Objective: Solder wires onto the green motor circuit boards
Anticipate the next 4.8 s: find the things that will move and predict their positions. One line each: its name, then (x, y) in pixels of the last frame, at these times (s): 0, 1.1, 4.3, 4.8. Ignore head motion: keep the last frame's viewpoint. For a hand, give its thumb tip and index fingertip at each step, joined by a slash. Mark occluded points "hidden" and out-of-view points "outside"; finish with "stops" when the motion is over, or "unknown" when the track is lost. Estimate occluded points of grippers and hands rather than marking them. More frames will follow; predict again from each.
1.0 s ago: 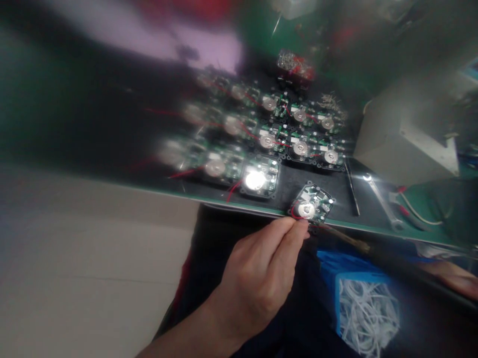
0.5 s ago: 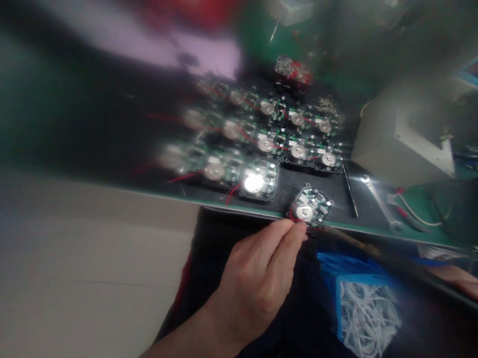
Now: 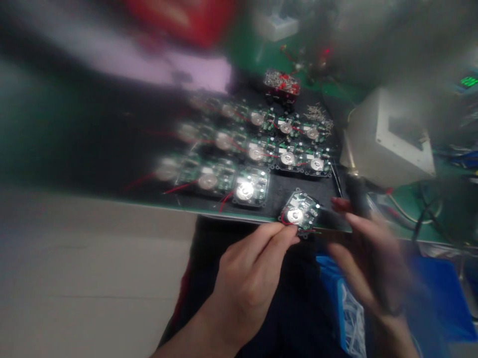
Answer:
black-handled soldering iron: (361, 207) (338, 204) hidden hidden
right hand: (322, 247)/(342, 220) (304, 242)/(323, 220) unknown

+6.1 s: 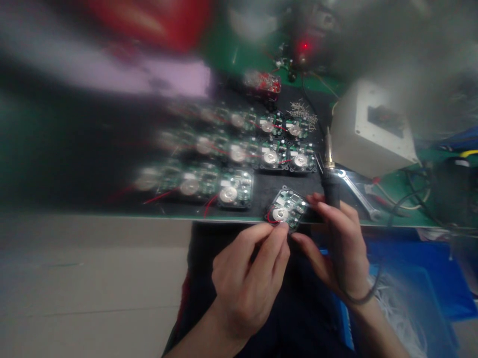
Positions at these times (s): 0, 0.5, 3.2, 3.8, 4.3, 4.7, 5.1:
green motor circuit board in black housing: (288, 209) (287, 208) (288, 209) (288, 209) (287, 209) (286, 208) (296, 219)
black-handled soldering iron: (332, 197) (332, 197) hidden hidden hidden (328, 198) (357, 204)
left hand: (277, 238)/(286, 226) (277, 238)/(284, 232) (281, 231)/(282, 231) (282, 231)/(283, 231) (282, 232)/(282, 232) (277, 227)/(276, 226) (275, 228)/(276, 233)

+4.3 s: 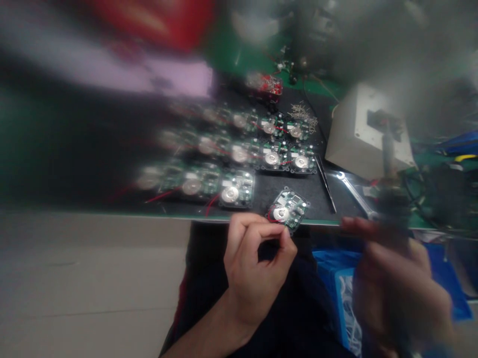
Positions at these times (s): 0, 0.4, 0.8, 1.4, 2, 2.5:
green motor circuit board in black housing: (288, 210) (286, 209) (296, 219) (295, 226) (296, 234) (296, 239)
black-handled soldering iron: hidden (328, 199) (356, 205) (367, 211) (378, 216) (383, 226)
left hand: (282, 232)/(282, 232) (278, 227)/(277, 226) (276, 228)/(277, 233) (272, 235)/(277, 244) (270, 247)/(273, 252) (272, 249)/(274, 263)

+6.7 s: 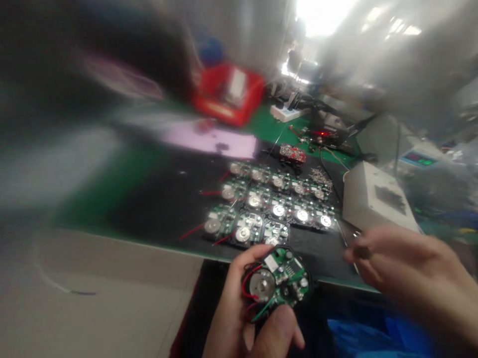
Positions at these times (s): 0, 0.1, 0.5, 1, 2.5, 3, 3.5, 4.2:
green motor circuit board in black housing: hidden (287, 290) (310, 304) (308, 307) hidden hidden hidden (306, 297)
right hand: (357, 260)/(354, 251) (360, 310)/(356, 293) (356, 338)/(333, 325) (357, 342)/(326, 317) (328, 180)/(331, 175) (326, 182)/(329, 177) (351, 205)/(349, 202) (345, 310)/(329, 308)

